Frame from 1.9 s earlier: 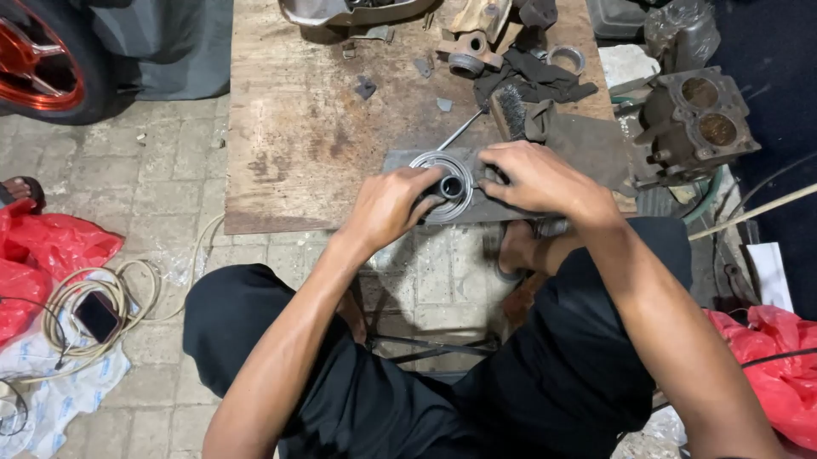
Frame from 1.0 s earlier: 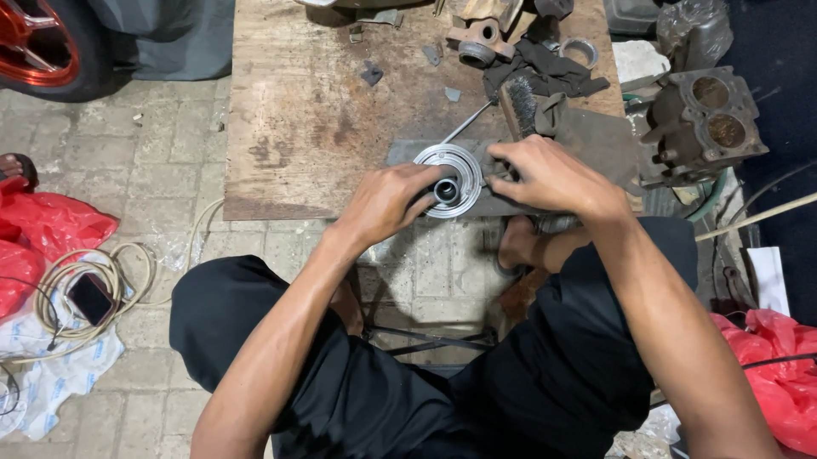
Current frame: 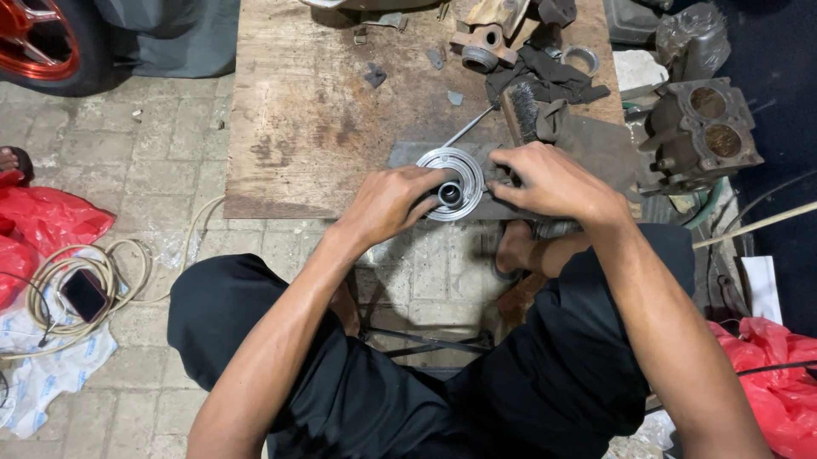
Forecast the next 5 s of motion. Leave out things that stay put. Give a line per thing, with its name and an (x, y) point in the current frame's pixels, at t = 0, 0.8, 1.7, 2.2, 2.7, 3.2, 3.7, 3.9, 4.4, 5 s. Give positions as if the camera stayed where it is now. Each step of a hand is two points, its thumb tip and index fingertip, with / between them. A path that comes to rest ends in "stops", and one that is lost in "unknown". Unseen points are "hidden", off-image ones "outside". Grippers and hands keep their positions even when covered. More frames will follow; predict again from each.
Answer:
small gray sandpaper piece: (503, 176) (480, 184) (469, 201) (474, 196) (470, 196) (475, 190) (478, 186) (467, 196) (466, 195) (474, 189)
right hand: (501, 188)/(482, 168) (480, 196)/(467, 177) (449, 227)/(480, 209) (445, 220)/(477, 202) (463, 219)/(483, 200) (469, 217)/(484, 200) (469, 212)/(481, 191) (456, 219)/(470, 203) (459, 220)/(478, 202) (475, 214)/(479, 194)

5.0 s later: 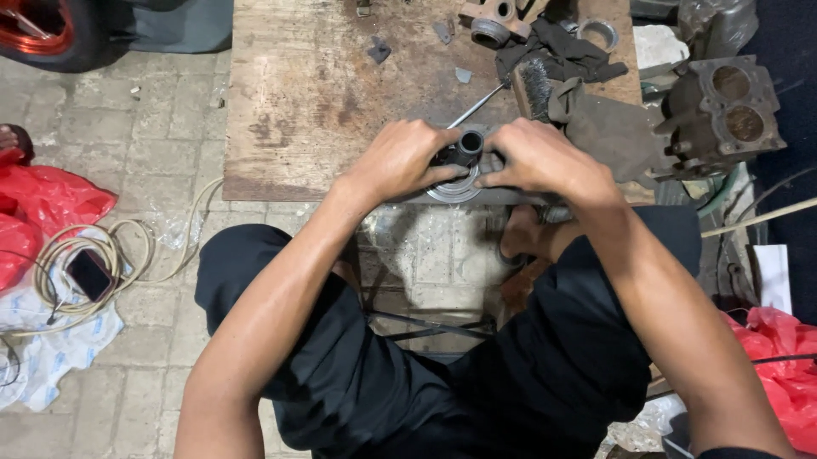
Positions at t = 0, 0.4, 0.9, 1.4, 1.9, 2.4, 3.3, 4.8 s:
right hand: (490, 189)/(494, 169) (484, 190)/(494, 168) (478, 186)/(495, 178) (470, 194)/(489, 175) (472, 190)/(490, 175) (482, 190)/(502, 176) (477, 190)/(501, 173) (469, 190)/(485, 171)

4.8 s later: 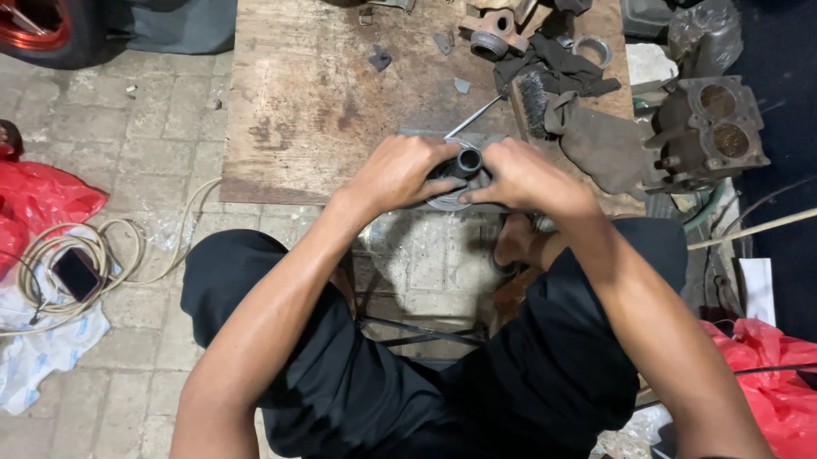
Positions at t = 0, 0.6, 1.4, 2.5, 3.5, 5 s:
right hand: (469, 200)/(485, 182) (478, 196)/(494, 182) (483, 199)/(503, 181) (460, 207)/(485, 191) (475, 203)/(501, 186) (465, 203)/(490, 187)

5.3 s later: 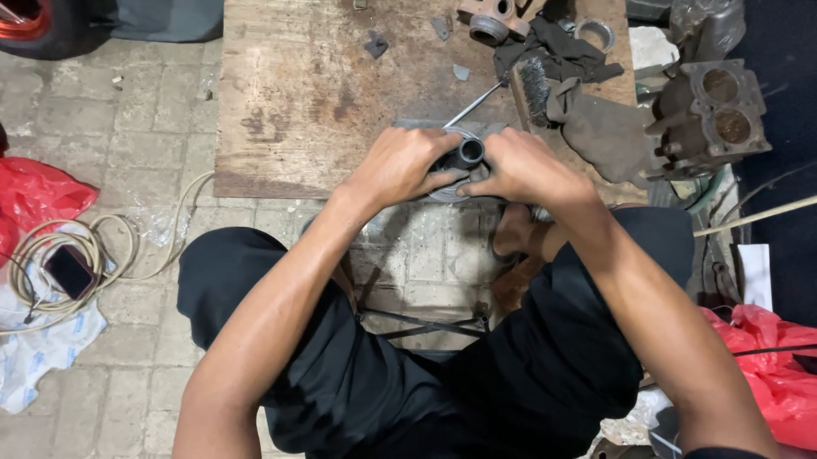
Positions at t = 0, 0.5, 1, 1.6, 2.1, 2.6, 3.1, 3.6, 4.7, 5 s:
small gray sandpaper piece: (479, 172) (480, 171) (489, 167) (480, 174) (479, 174) (482, 171) (492, 163) (487, 164) (517, 158) (513, 163)
right hand: (465, 196)/(491, 179) (466, 196)/(489, 180) (478, 195)/(499, 177) (469, 197)/(496, 179) (465, 193)/(487, 178) (471, 191)/(489, 176) (479, 189)/(500, 172) (480, 193)/(500, 172) (504, 173)/(510, 175) (503, 176)/(504, 172)

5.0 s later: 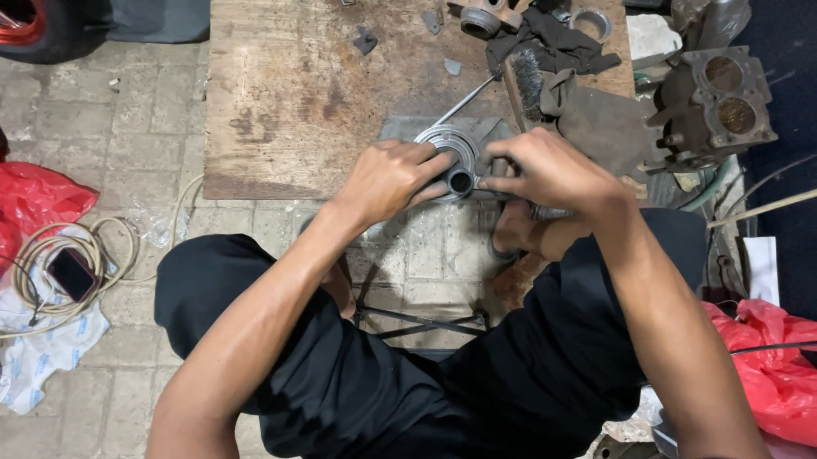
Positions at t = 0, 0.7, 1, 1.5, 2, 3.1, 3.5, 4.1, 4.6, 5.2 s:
small gray sandpaper piece: (499, 167) (484, 175) (482, 173) (482, 166) (477, 165) (473, 169) (476, 165) (473, 172) (478, 169) (482, 168)
right hand: (490, 181)/(491, 177) (486, 180)/(481, 177) (481, 183)/(480, 177) (485, 177)/(479, 172) (473, 175)/(466, 164) (465, 187)/(458, 169) (473, 187)/(474, 166) (466, 193)/(471, 172) (474, 190)/(473, 170) (475, 192)/(474, 172)

